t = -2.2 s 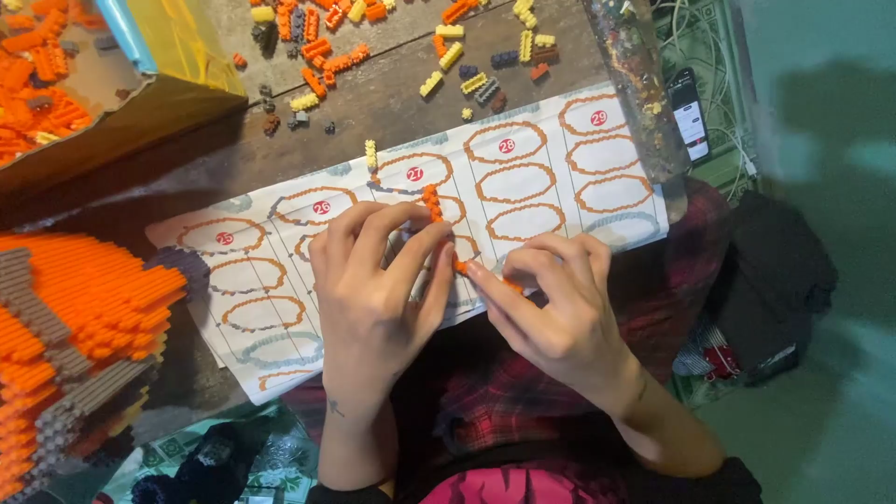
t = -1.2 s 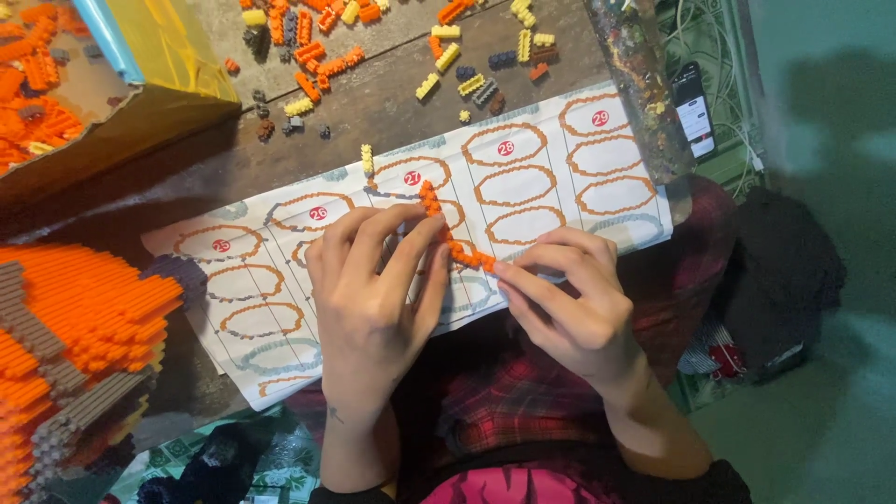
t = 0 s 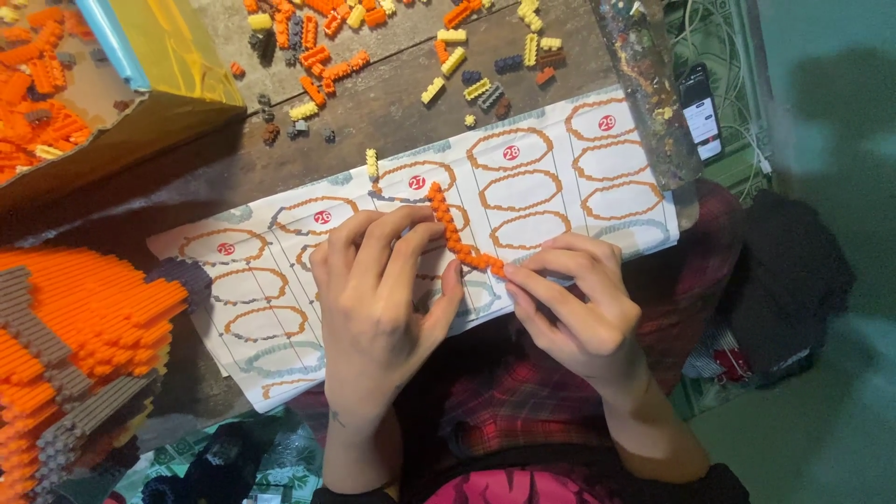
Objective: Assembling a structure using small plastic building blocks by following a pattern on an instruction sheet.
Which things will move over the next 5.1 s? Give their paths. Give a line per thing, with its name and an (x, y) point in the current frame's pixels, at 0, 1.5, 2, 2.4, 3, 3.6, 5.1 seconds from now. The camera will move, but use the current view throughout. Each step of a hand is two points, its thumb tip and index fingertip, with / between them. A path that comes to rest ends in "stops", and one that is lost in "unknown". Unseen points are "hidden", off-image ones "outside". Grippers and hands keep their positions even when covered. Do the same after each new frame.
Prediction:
orange block chain: (456, 246) (460, 248) (461, 247) (461, 249) (460, 250) (461, 252) (458, 267)
left hand: (456, 269)/(441, 230) (445, 250)/(439, 227) (446, 250)/(440, 228) (446, 249)/(440, 226) (443, 245)/(435, 223) (442, 246)/(434, 226) (432, 239)/(422, 224)
right hand: (510, 286)/(508, 272) (515, 289)/(513, 277) (517, 289)/(515, 276) (518, 291)/(515, 279) (518, 288)/(514, 281) (519, 293)/(515, 286) (516, 307)/(513, 305)

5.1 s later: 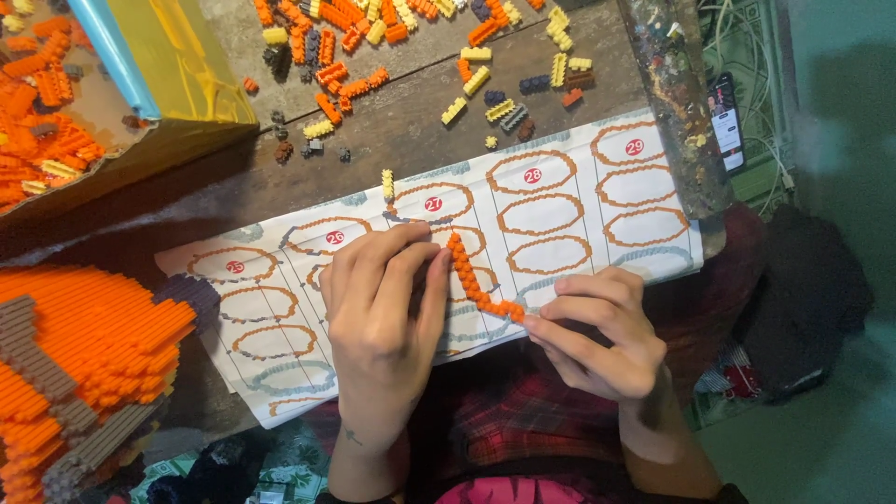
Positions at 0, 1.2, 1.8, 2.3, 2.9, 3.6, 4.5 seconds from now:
orange block chain: (472, 288) (481, 385) (473, 373) (472, 368) (466, 363) (451, 336) (457, 329)
small orange block: hidden outside (505, 37) (541, 99) (524, 269) (485, 291) (493, 307)
left hand: (446, 262)/(438, 247) (488, 330)/(492, 295) (476, 323)/(476, 288) (481, 318)/(481, 282) (480, 314)/(483, 280) (484, 322)/(485, 290) (488, 325)/(489, 303)
right hand: (528, 327)/(526, 326) (524, 75)/(515, 42) (522, 34)/(513, 22) (558, 103)/(552, 84) (542, 289)/(536, 268) (496, 308)/(499, 286) (506, 328)/(502, 314)

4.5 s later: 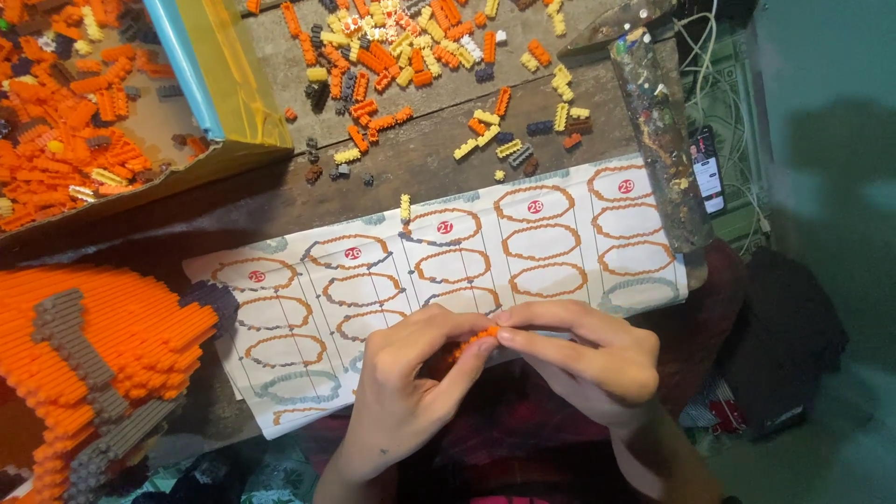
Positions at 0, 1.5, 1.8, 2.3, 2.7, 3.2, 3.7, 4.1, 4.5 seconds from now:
orange block chain: (459, 353) (398, 368) (401, 379) (421, 406) (434, 407) (430, 405) (428, 408) stops
small orange block: (363, 108) (363, 108) (365, 114) (408, 177) (441, 225) (480, 283) (471, 282) (470, 283) (478, 281)
left hand: (488, 349)/(491, 329) (380, 271)/(369, 259) (391, 279)/(383, 255) (441, 301)/(440, 278) (465, 306)/(463, 279) (457, 310)/(460, 283) stops
right hand: (504, 353)/(502, 339) (444, 212)/(426, 195) (379, 114)/(384, 118) (570, 259)/(555, 227) (537, 303)/(530, 284) (495, 306)/(486, 285) (490, 300)/(479, 289) (492, 307)/(478, 286) (471, 132)/(460, 118)

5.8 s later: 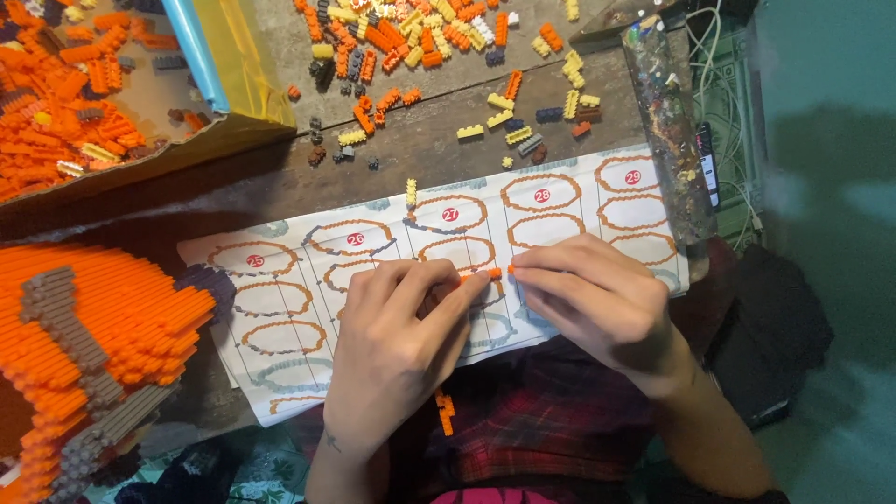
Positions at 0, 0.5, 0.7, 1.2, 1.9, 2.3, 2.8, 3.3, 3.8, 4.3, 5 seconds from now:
orange block chain: (444, 399) (443, 400) (443, 404) (441, 409) (442, 413) (443, 411) (456, 410) (467, 403) (473, 394) (488, 375) (484, 376)
small orange block: hidden hidden hidden hidden hidden hidden hidden (539, 222) (559, 289) (530, 286) (500, 278)
left hand: (469, 312)/(484, 273) (470, 314)/(484, 274) (470, 314)/(484, 273) (473, 314)/(481, 277) (472, 316)/(478, 282) (473, 311)/(480, 281) (468, 322)/(476, 288) (469, 320)/(487, 273) (474, 325)/(485, 283) stops
right hand: (523, 289)/(521, 274) (514, 293)/(512, 278) (517, 293)/(514, 280) (519, 298)/(508, 279) (520, 297)/(515, 286) (515, 300)/(509, 291) (397, 141)/(393, 137) (542, 232)/(542, 212) (558, 306)/(571, 284) (539, 302)/(536, 278) (506, 295)/(508, 281)

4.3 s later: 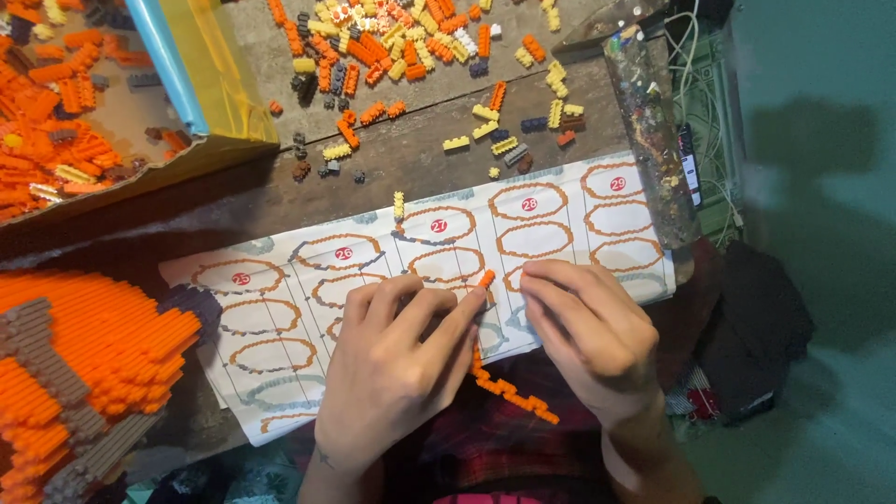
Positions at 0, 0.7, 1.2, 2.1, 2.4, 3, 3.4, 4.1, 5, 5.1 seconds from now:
small orange block: (521, 287) (491, 280) (485, 278) (482, 278) hidden hidden hidden hidden hidden hidden
small orange block: (396, 109) (396, 109) (396, 109) (396, 109) (396, 109) (550, 241) (525, 262) (498, 279) stops
right hand: (530, 302)/(527, 280) (498, 297)/(499, 284) (493, 304)/(492, 282) (509, 303)/(499, 274) (429, 157)/(420, 140) (563, 266)/(559, 236) (539, 285)/(531, 261) (512, 301)/(506, 281) stops

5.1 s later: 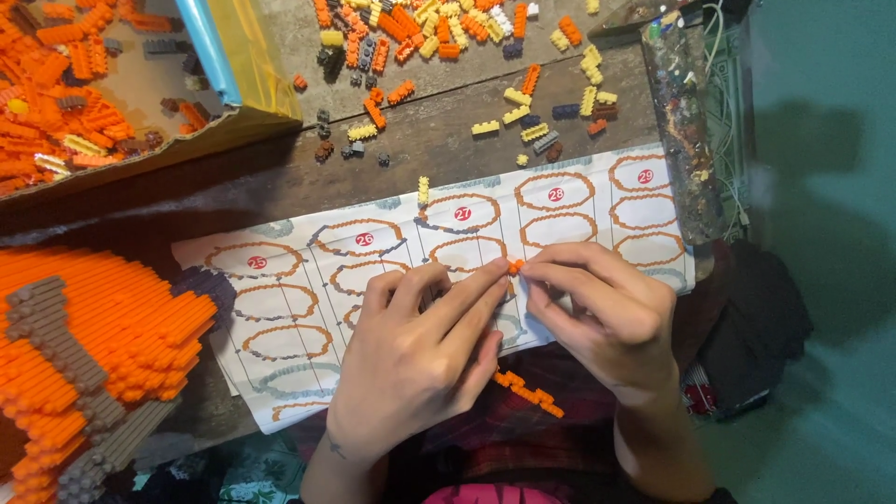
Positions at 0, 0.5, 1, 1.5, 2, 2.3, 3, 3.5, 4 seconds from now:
orange block chain: (505, 379) (506, 378) (507, 377) (506, 380) (486, 392) (464, 408) stops
small orange block: hidden hidden hidden hidden hidden hidden (419, 48) (554, 179) hidden
left hand: (494, 331)/(500, 278) (494, 331)/(500, 278) (493, 330)/(500, 275) (492, 335)/(500, 277) (478, 340)/(496, 275) (473, 329)/(489, 269) (470, 324)/(484, 263) (477, 319)/(490, 261) (487, 317)/(501, 271)
right hand: (535, 288)/(530, 267) (535, 287)/(528, 266) (529, 296)/(522, 270) (531, 298)/(521, 266) (561, 274)/(556, 245) (559, 237)/(551, 213) (432, 50)/(439, 46) (564, 184)/(554, 174) (575, 283)/(576, 261)

